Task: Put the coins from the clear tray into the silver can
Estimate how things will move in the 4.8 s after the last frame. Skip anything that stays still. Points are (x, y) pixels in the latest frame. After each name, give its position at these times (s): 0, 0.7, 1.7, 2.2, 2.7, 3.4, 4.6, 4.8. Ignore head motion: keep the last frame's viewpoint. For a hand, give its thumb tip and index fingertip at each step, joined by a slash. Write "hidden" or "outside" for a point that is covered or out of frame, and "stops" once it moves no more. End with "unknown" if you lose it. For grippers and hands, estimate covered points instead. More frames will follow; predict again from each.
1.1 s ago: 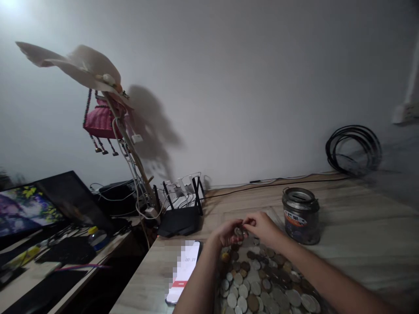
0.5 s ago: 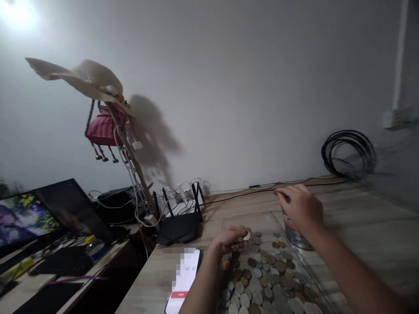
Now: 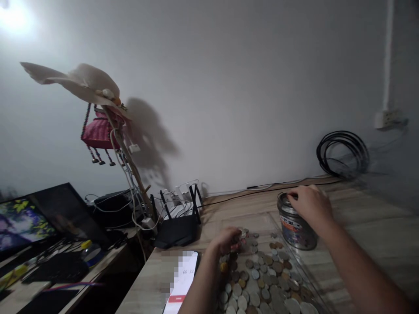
left hand: (243, 232)/(247, 237) (246, 232)/(250, 238) (246, 237)/(246, 232) (243, 231)/(247, 232) (242, 230)/(246, 231) (245, 235)/(247, 231) (241, 228)/(246, 229) (239, 223)/(246, 229)
right hand: (288, 194)/(287, 193) (255, 220)/(252, 220) (263, 205)/(260, 204) (251, 223)/(251, 226) (285, 196)/(287, 198) (245, 231)/(240, 228) (275, 196)/(271, 193) (248, 229)/(245, 228)

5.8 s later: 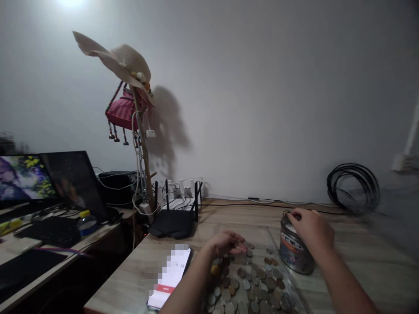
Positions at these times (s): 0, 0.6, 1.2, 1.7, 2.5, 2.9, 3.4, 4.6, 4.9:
left hand: (240, 244)/(244, 241) (244, 239)/(240, 245) (245, 243)/(246, 246) (243, 238)/(244, 243) (233, 222)/(243, 238) (239, 230)/(245, 244) (243, 235)/(248, 247) (242, 239)/(240, 234) (243, 239)/(242, 236)
right hand: (287, 213)/(289, 217) (294, 216)/(295, 218) (245, 244)/(240, 243) (295, 212)/(295, 212) (239, 252)/(237, 249) (240, 250)/(239, 250) (245, 240)/(242, 241) (262, 222)/(259, 221) (244, 242)/(239, 243)

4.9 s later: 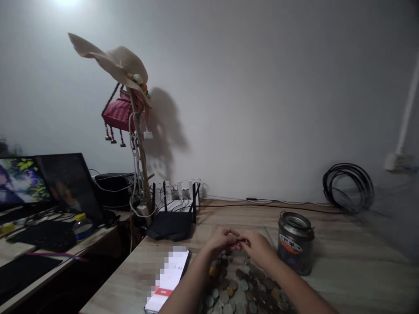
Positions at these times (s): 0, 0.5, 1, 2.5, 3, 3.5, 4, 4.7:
gold coin: (240, 241) (281, 211) (291, 215) hidden hidden hidden hidden hidden
left hand: (241, 240)/(240, 236) (240, 236)/(240, 236) (238, 235)/(239, 237) (230, 233)/(234, 234) (232, 235)/(235, 237) (235, 233)/(239, 235) (242, 221)/(252, 228) (244, 239)/(248, 236)
right hand: (242, 242)/(238, 243) (282, 213)/(279, 212) (293, 213)/(292, 214) outside outside (276, 303)/(272, 306) (239, 231)/(240, 236) (284, 212)/(285, 212)

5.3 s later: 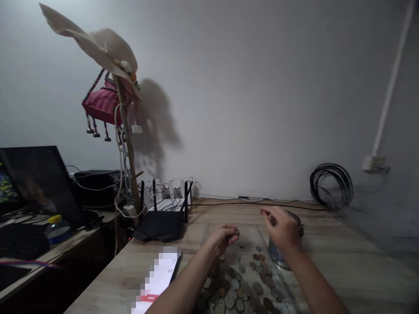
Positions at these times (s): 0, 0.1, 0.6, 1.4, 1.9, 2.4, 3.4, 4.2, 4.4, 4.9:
left hand: (236, 231)/(237, 228) (238, 232)/(238, 228) (236, 239)/(241, 233) (241, 229)/(241, 234) (240, 239)/(241, 234) (242, 233)/(240, 235) (238, 235)/(239, 232) (239, 230)/(244, 235) stops
right hand: (263, 215)/(260, 212) (247, 226)/(243, 223) (268, 214)/(264, 213) (243, 228)/(238, 226) (282, 212)/(280, 212) (254, 222)/(250, 218) (285, 212)/(285, 212) (260, 217)/(256, 216) (284, 212)/(282, 211) (280, 210)/(277, 202)

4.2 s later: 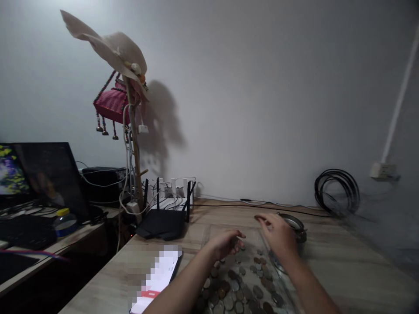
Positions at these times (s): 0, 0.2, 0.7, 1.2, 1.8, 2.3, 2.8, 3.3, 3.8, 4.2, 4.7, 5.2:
handful of coins: hidden hidden hidden hidden hidden hidden hidden hidden hidden hidden (237, 258) (229, 238)
left hand: (240, 232)/(245, 237) (241, 233)/(245, 238) (237, 227)/(244, 236) (234, 220)/(251, 232) (232, 222)/(241, 232) (239, 249)/(237, 242) (245, 312)/(238, 278) outside outside outside (246, 255)/(245, 254) (236, 228)/(235, 236)
right hand: (262, 220)/(258, 218) (286, 216)/(285, 215) (282, 214)/(279, 206) (244, 235)/(241, 239) (288, 215)/(288, 214) (238, 254)/(236, 240) outside/(247, 286) outside unknown

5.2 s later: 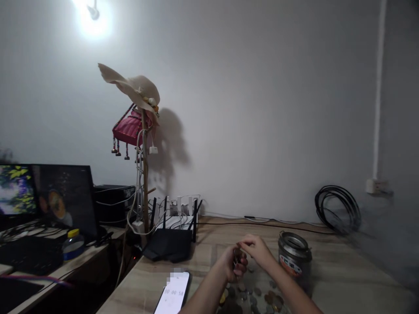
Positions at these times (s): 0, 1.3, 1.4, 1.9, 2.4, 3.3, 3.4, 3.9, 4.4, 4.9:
gold coin: hidden (246, 259) (246, 256) (287, 233) (289, 239) hidden hidden hidden hidden hidden
left hand: (243, 248)/(242, 256) (246, 258)/(243, 258) (246, 258)/(242, 258) (243, 257)/(246, 256) (243, 259)/(246, 256) (241, 257)/(244, 258) (240, 258)/(243, 259) (239, 256)/(240, 254) stops
right hand: (239, 243)/(239, 249) (266, 238)/(263, 235) (250, 250)/(248, 249) (286, 234)/(283, 232) (292, 238)/(290, 238) (272, 237)/(267, 235) (286, 234)/(281, 232) (273, 236)/(269, 232) (244, 265)/(240, 263) (298, 236)/(295, 234)

